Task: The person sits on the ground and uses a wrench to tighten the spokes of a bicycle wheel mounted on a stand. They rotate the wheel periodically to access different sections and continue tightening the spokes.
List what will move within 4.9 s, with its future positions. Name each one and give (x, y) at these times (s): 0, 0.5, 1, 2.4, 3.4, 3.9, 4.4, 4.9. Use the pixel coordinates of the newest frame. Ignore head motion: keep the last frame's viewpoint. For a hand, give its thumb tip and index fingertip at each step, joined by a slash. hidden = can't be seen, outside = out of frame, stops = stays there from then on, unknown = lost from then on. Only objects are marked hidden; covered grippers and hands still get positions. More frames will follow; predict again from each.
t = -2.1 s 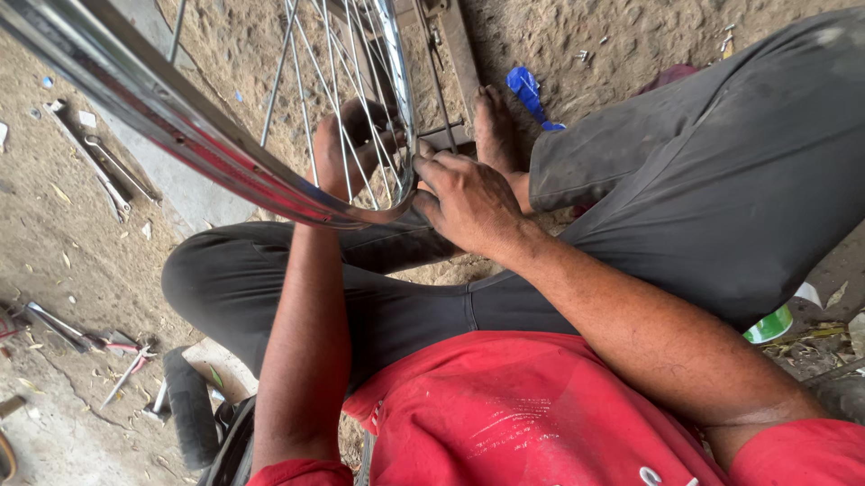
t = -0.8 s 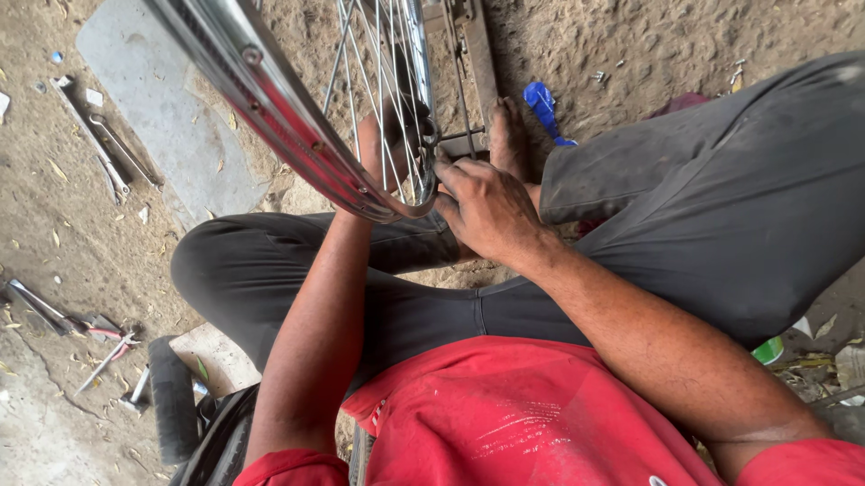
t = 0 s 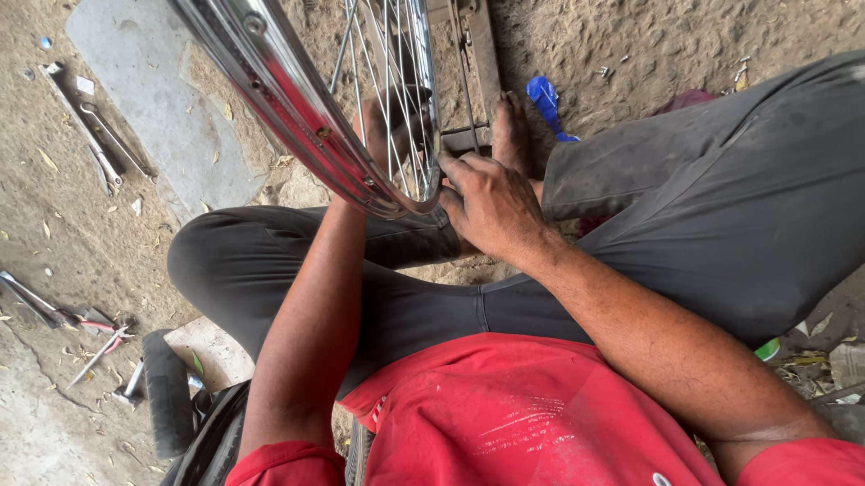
round metal spoke wrench: (420, 108) (421, 107) (426, 115) hidden (423, 131) (422, 130) (420, 126) hidden
left hand: (418, 116)/(413, 96) (418, 117)/(411, 92) (363, 98)/(383, 89) (389, 104)/(399, 83) (429, 123)/(414, 103) (428, 123)/(411, 105) (428, 123)/(414, 106) (412, 100)/(408, 80)

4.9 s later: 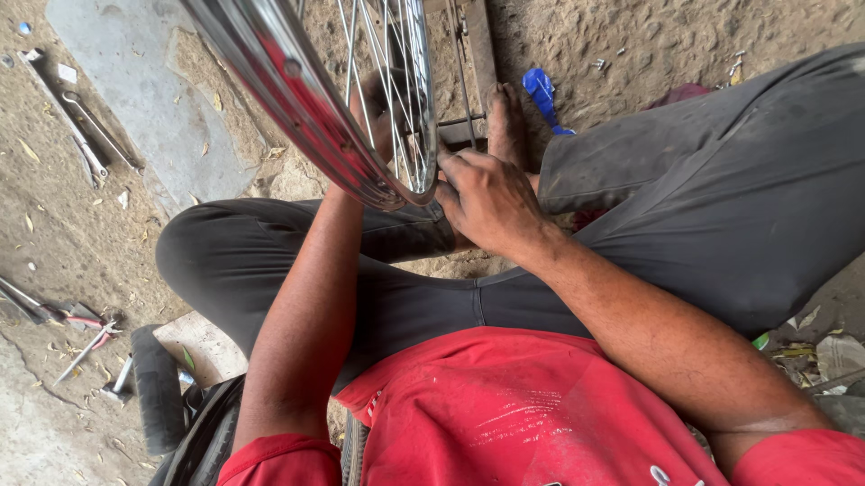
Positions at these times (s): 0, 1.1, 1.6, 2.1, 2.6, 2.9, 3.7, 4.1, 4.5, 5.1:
left hand: (407, 92)/(403, 72) (409, 96)/(409, 95) (406, 122)/(405, 107) (366, 101)/(391, 93) (369, 83)/(392, 72) (409, 123)/(385, 88) (415, 120)/(399, 82) (411, 119)/(389, 88) (415, 116)/(416, 96) (426, 118)/(425, 102)
right hand: (437, 196)/(442, 165) (440, 196)/(442, 152) (441, 189)/(445, 155) (433, 193)/(437, 154) (436, 197)/(437, 157) (439, 197)/(440, 157) (439, 193)/(439, 154) (436, 192)/(438, 153) (435, 192)/(436, 155) (434, 194)/(435, 147)

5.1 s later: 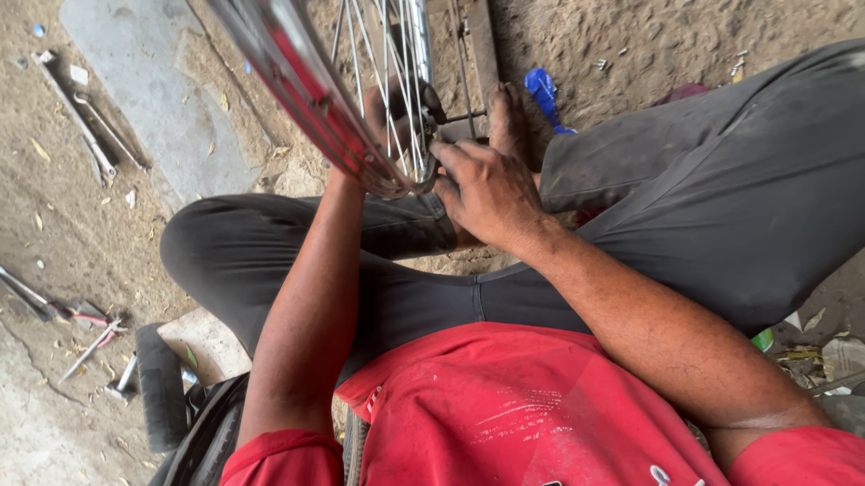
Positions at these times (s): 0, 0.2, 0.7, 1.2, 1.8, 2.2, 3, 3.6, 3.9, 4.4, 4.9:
chrome spoked bicycle wheel: (342, 88) (338, 85) (339, 90) (346, 89) (344, 90) (344, 91) (335, 98) (348, 91) (360, 85) (381, 81) outside
round metal spoke wrench: (423, 121) (422, 117) (422, 117) (428, 119) hidden hidden (424, 104) (428, 113) (432, 110) hidden hidden
left hand: (426, 115)/(425, 98) (429, 115)/(422, 98) (438, 120)/(425, 97) (385, 86)/(395, 82) (412, 103)/(393, 72) (414, 98)/(387, 60) (409, 109)/(403, 86) (395, 101)/(395, 82) (415, 125)/(395, 79) (410, 136)/(401, 124) (399, 102)/(388, 106)
right hand: (434, 190)/(435, 143) (436, 188)/(438, 144) (439, 188)/(438, 144) (438, 189)/(437, 146) (439, 189)/(437, 147) (441, 190)/(439, 144) (434, 197)/(433, 149) (435, 195)/(429, 151) (443, 190)/(439, 149) (437, 201)/(439, 163) unknown

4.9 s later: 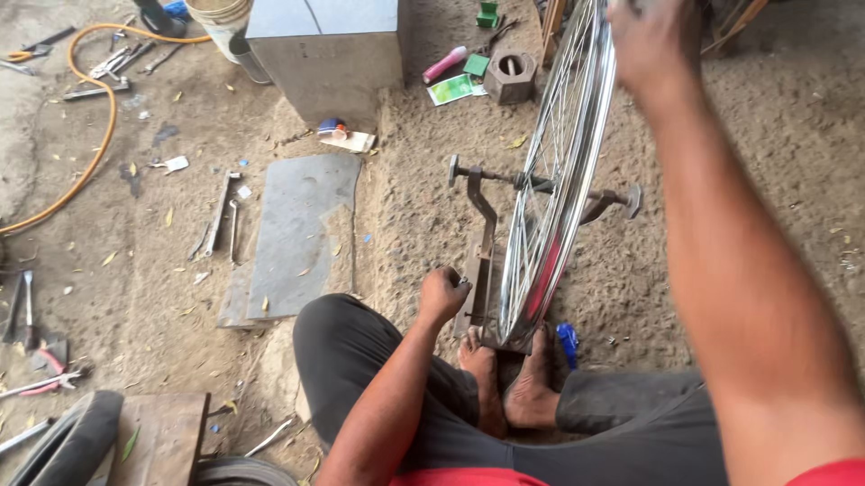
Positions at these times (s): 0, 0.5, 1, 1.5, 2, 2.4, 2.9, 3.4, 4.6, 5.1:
chrome spoked bicycle wheel: (560, 182) (501, 262) (501, 262) (501, 262) (501, 262) (501, 262) (501, 262) (501, 262) (491, 250) (498, 246)
left hand: (467, 284)/(457, 283) (462, 270)/(446, 269) (428, 279)/(441, 267) (457, 304)/(468, 296) (462, 299)/(457, 300) (469, 300)/(470, 296) (471, 305)/(471, 296) (455, 306)/(456, 295) (525, 347)/(512, 335) (526, 338)/(512, 336)
right hand: outside/(642, 11) (534, 320)/(545, 316) (532, 329)/(531, 316) (537, 323)/(547, 305) (531, 325)/(537, 325) (530, 325)/(537, 317) (529, 325)/(536, 317) (531, 323)/(538, 320) stops

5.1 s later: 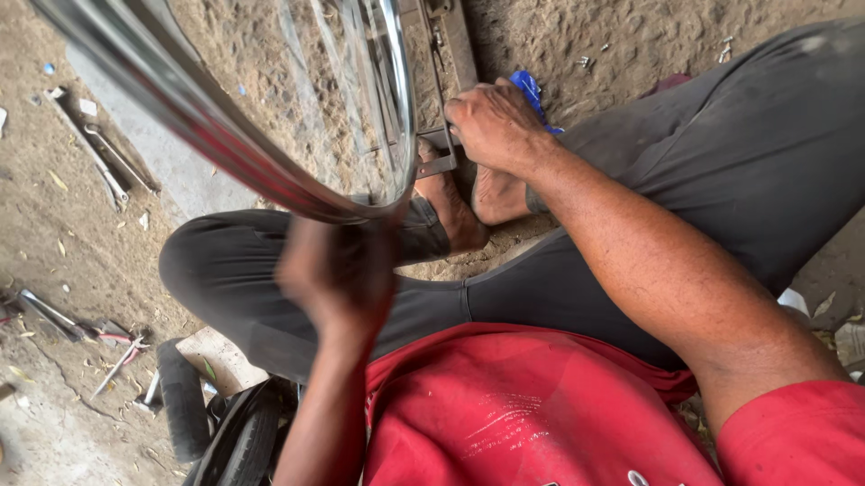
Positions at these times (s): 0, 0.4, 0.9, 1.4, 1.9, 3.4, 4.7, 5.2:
chrome spoked bicycle wheel: (264, 97) (263, 99) (269, 105) (285, 115) (281, 119) (385, 38) (299, 93) (287, 100)
round metal spoke wrench: hidden (285, 241) (296, 239) (323, 247) (309, 250) (235, 207) (382, 125) (390, 131)
left hand: (383, 204)/(363, 213) (352, 170)/(187, 144) (343, 180)/(263, 171) (379, 216)/(337, 197) (358, 208)/(322, 209) (229, 203)/(252, 176) (373, 124)/(369, 109) (393, 132)/(382, 117)
right hand: (459, 128)/(470, 124) (462, 127)/(466, 124) (461, 128)/(468, 127) (455, 128)/(467, 124) (453, 130)/(463, 122) (408, 175)/(402, 156) (424, 188)/(409, 142) (417, 186)/(423, 148)

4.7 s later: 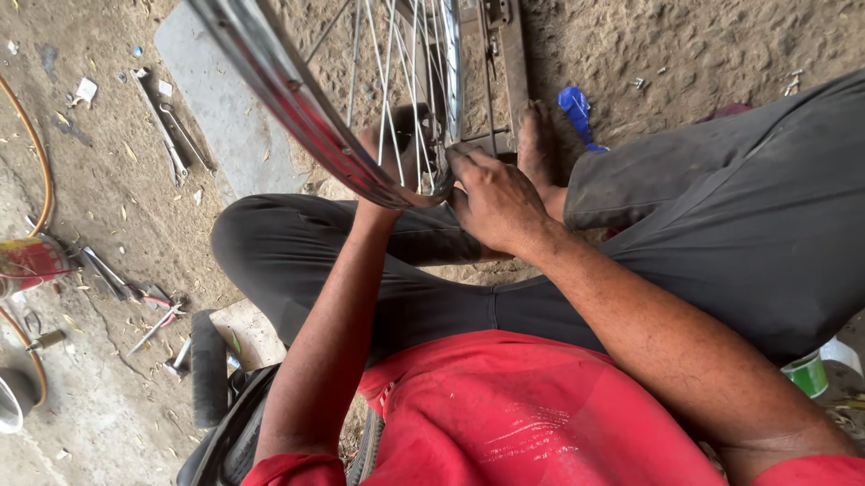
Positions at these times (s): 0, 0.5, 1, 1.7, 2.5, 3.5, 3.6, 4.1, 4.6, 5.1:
chrome spoked bicycle wheel: (354, 94) (342, 101) (357, 103) (367, 108) (394, 99) (398, 101) stops
round metal spoke wrench: (428, 132) (435, 140) (433, 135) (444, 138) hidden hidden hidden (452, 135) (450, 139) (140, 101)
left hand: (420, 131)/(418, 116) (438, 142)/(429, 126) (435, 139)/(422, 118) (450, 125)/(432, 121) (447, 137)/(434, 125) (427, 143)/(426, 139) (425, 138)/(425, 137) (431, 112)/(433, 113) (440, 140)/(439, 133) (127, 129)/(129, 99)
right hand: (461, 199)/(452, 152) (454, 196)/(465, 159) (454, 192)/(461, 155) (455, 192)/(461, 172) (448, 208)/(459, 183) (442, 197)/(455, 175) (441, 202)/(461, 183) (449, 194)/(465, 173) (468, 193)/(466, 168) (459, 199)/(471, 189)

